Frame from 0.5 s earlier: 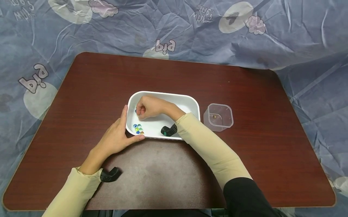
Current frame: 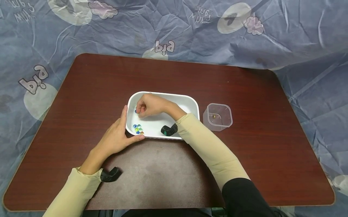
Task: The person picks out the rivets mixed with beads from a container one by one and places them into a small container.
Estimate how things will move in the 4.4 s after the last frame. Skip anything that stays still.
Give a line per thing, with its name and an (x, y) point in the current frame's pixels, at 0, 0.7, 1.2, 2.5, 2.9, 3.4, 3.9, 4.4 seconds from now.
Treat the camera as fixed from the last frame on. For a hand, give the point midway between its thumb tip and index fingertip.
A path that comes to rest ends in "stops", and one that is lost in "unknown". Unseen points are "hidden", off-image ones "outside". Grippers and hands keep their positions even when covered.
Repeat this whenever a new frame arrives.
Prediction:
small gold rivet: (139, 115) (141, 103) (148, 92) (212, 90) (219, 93) (227, 95) (212, 115) (212, 115)
right hand: (143, 115) (145, 103) (153, 95) (215, 92) (223, 95) (229, 97) (231, 96) (228, 96)

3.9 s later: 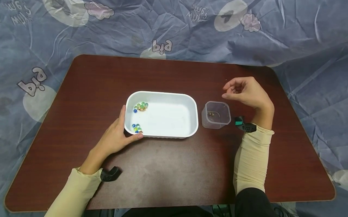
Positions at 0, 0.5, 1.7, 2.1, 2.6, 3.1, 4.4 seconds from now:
right hand: (228, 94) (225, 94) (209, 92) (201, 93) (194, 93) (186, 93) (161, 78)

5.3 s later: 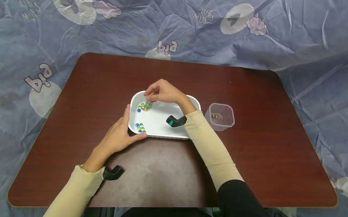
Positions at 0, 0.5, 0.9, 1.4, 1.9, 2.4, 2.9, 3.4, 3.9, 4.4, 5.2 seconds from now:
small gold rivet: (146, 108) hidden hidden hidden (145, 109) (146, 107) (145, 106) (146, 105) (147, 104) (149, 100) (164, 88)
right hand: (150, 99) (149, 109) (149, 111) (150, 111) (150, 110) (151, 108) (149, 107) (150, 106) (151, 104) (152, 101) (167, 90)

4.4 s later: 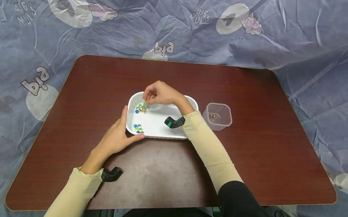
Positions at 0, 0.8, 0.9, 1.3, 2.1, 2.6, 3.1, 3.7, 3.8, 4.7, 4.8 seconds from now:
small gold rivet: (146, 101) (161, 89) (163, 90) (174, 88) (196, 85) (210, 85) (222, 84) (235, 90) (235, 90) (211, 114) (211, 114)
right hand: (149, 102) (164, 91) (166, 92) (178, 90) (200, 87) (214, 86) (226, 86) (239, 91) (240, 92) (234, 91) (233, 91)

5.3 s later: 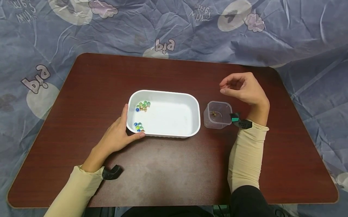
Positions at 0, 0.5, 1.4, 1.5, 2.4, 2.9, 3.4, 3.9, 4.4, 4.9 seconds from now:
right hand: (226, 89) (208, 88) (183, 84) (180, 84) (160, 89) (154, 98) (150, 109) (148, 112) stops

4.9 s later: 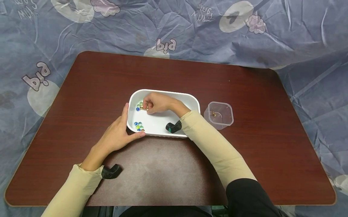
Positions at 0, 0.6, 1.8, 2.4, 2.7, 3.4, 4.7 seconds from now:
small gold rivet: (147, 110) (148, 110) (146, 108) (147, 102) (146, 100) (157, 94) (178, 89)
right hand: (151, 112) (152, 112) (150, 108) (151, 102) (150, 101) (160, 97) (182, 92)

